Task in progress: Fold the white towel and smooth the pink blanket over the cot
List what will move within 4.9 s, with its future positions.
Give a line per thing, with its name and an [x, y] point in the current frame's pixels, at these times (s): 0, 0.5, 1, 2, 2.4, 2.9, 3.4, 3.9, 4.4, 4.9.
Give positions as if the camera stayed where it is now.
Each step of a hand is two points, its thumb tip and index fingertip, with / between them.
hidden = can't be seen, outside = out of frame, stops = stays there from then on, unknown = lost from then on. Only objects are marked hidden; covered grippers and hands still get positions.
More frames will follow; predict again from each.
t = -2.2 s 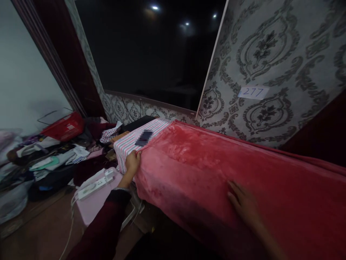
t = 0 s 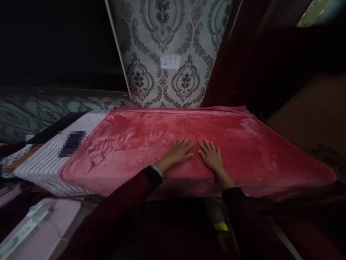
left hand: [190, 155]/[190, 144] [137, 152]/[135, 143] unknown
right hand: [199, 150]/[199, 143] [200, 152]/[200, 145] [199, 150]/[199, 143] [262, 154]/[264, 151] [218, 144]/[217, 136] [286, 149]/[290, 148] [259, 138]/[260, 134] [294, 153]/[298, 153] [203, 144]/[203, 135] [200, 151]/[199, 143]

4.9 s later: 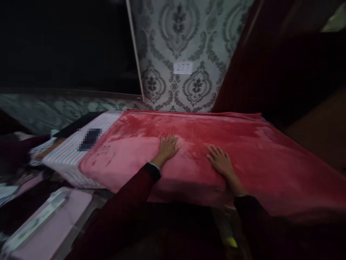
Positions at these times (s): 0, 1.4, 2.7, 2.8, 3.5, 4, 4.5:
left hand: [178, 146]/[176, 137] [120, 136]/[110, 134] [147, 131]/[144, 127] [162, 135]/[162, 130] [134, 129]/[132, 125] [132, 129]/[125, 126] [146, 133]/[145, 128]
right hand: [208, 155]/[207, 148] [208, 157]/[207, 150] [206, 155]/[205, 148] [206, 155]/[205, 148] [207, 157]/[206, 149] [207, 157]/[206, 149] [200, 150]/[200, 143]

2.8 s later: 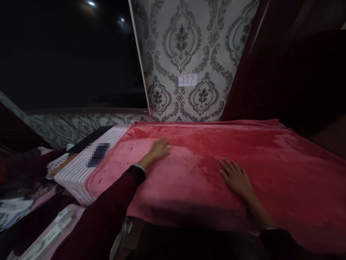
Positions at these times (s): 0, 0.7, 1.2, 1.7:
left hand: [171, 149]/[170, 142] [143, 142]/[141, 138] [140, 143]/[134, 140] [154, 146]/[153, 141]
right hand: [221, 170]/[219, 161] [222, 172]/[220, 163] [222, 172]/[221, 163] [214, 165]/[213, 156]

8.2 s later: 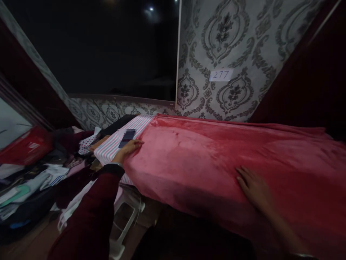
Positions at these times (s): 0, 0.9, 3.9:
pink fleece blanket: [230, 166] [234, 171] [245, 168]
left hand: [143, 145]/[143, 144] [141, 142]/[141, 140] [137, 79]/[137, 78]
right hand: [238, 176]/[234, 169] [231, 172]/[227, 165] [310, 89]/[308, 94]

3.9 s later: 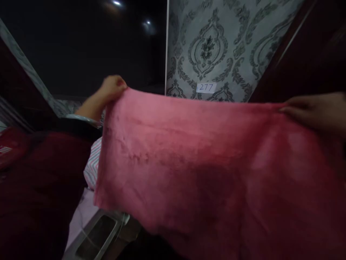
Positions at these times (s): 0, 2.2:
pink fleece blanket: [227, 177] [212, 174]
left hand: [124, 88]/[124, 87] [126, 167]/[119, 171]
right hand: [276, 107]/[275, 111] [219, 222]/[213, 214]

